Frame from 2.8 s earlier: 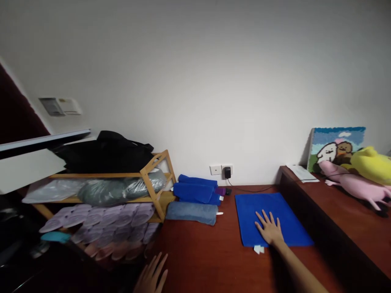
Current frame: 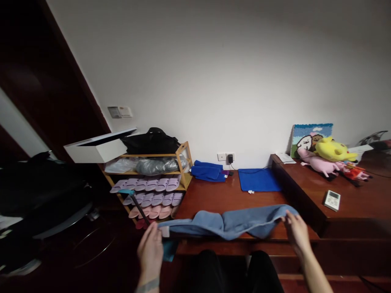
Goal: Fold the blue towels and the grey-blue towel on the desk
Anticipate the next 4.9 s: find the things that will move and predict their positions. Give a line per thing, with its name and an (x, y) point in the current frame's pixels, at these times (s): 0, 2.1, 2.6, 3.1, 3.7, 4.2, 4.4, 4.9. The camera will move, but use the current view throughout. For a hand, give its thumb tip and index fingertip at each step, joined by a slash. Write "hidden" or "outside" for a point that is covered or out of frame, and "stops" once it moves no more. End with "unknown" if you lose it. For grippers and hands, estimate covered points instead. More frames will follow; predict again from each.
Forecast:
grey-blue towel: (225, 224) (230, 176) (230, 217) (232, 216) (229, 218) (232, 219) stops
left hand: (163, 224)/(162, 221) (162, 183)/(164, 182) unknown

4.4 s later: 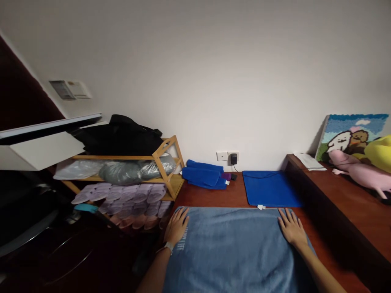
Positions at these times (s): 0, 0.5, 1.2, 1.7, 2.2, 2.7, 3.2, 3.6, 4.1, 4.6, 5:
right hand: (280, 220)/(280, 209) (279, 220)/(281, 210) (281, 221)/(282, 210) (220, 221)/(222, 209) (277, 218)/(278, 209) (278, 216)/(280, 208) (281, 218)/(283, 209) (276, 217)/(279, 209) (230, 223)/(231, 212) (283, 220)/(284, 210) (284, 222)/(282, 213)

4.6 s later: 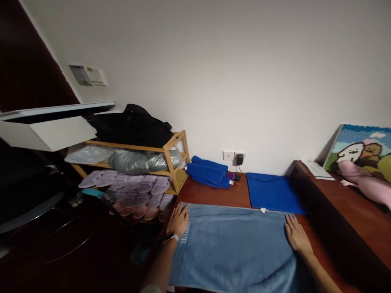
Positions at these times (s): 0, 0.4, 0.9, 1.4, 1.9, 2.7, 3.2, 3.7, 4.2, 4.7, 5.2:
left hand: (186, 211)/(188, 203) (186, 211)/(188, 203) (186, 212)/(188, 204) (186, 210)/(188, 203) (192, 237)/(195, 225) (187, 243)/(191, 230) (187, 243)/(191, 230) (186, 244)/(191, 231) (186, 244)/(191, 231) (187, 243)/(191, 230) outside
right hand: (286, 226)/(286, 216) (286, 227)/(284, 218) (259, 224)/(259, 214) (284, 226)/(286, 217) (234, 243)/(236, 227) (298, 259)/(298, 244) (293, 262)/(294, 245) (297, 271)/(293, 252) (297, 227)/(293, 220) (294, 224)/(291, 216) (294, 223)/(290, 215)

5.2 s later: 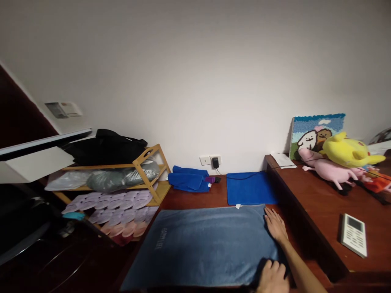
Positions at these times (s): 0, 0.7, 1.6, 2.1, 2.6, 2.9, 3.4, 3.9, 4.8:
grey-blue towel: (214, 243) (202, 249) (171, 254) (151, 260) outside outside outside hidden outside
left hand: (290, 283)/(286, 279) (258, 287)/(256, 275) outside (101, 290)/outside outside outside outside outside outside
right hand: (266, 215)/(264, 208) (254, 204)/(254, 202) (162, 219)/(160, 219) (150, 214)/(154, 212) (171, 222)/(182, 210) (198, 266)/(208, 237) outside/(233, 292) unknown

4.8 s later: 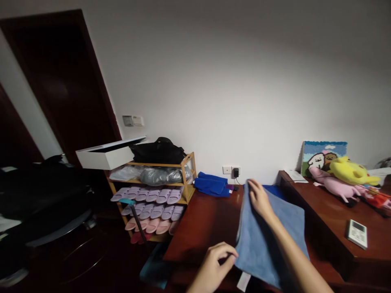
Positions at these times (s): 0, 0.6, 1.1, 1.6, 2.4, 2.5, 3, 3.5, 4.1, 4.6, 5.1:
grey-blue towel: (271, 240) (222, 233) stops
left hand: (237, 256)/(239, 260) (189, 255)/(191, 255) (191, 252)/(193, 254) (201, 246)/(204, 244) (203, 241)/(202, 230) (204, 241)/(202, 230) (237, 233)/(237, 223) (206, 232)/(204, 223) (206, 233)/(204, 223) (226, 216)/(227, 209) (207, 213)/(207, 206)
right hand: (251, 191)/(246, 180) (243, 256)/(245, 242) (244, 247)/(245, 235) (239, 242)/(242, 232) (240, 239)/(242, 231) (240, 234)/(243, 226) (240, 234)/(242, 225) (240, 235)/(243, 226) (237, 217)/(239, 211) stops

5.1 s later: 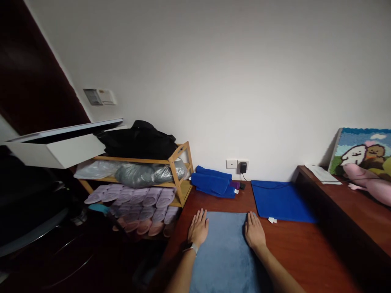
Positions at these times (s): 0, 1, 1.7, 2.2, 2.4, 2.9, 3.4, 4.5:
left hand: (207, 220)/(206, 210) (211, 217)/(208, 208) (213, 220)/(212, 208) (211, 250)/(208, 235) (200, 252)/(196, 238) (251, 270)/(249, 251) (200, 268)/(197, 249) (201, 272)/(199, 251)
right hand: (246, 224)/(249, 215) (248, 223)/(250, 213) (246, 238)/(248, 226) (247, 239)/(248, 227) (247, 245)/(249, 232) (251, 271)/(250, 252) stops

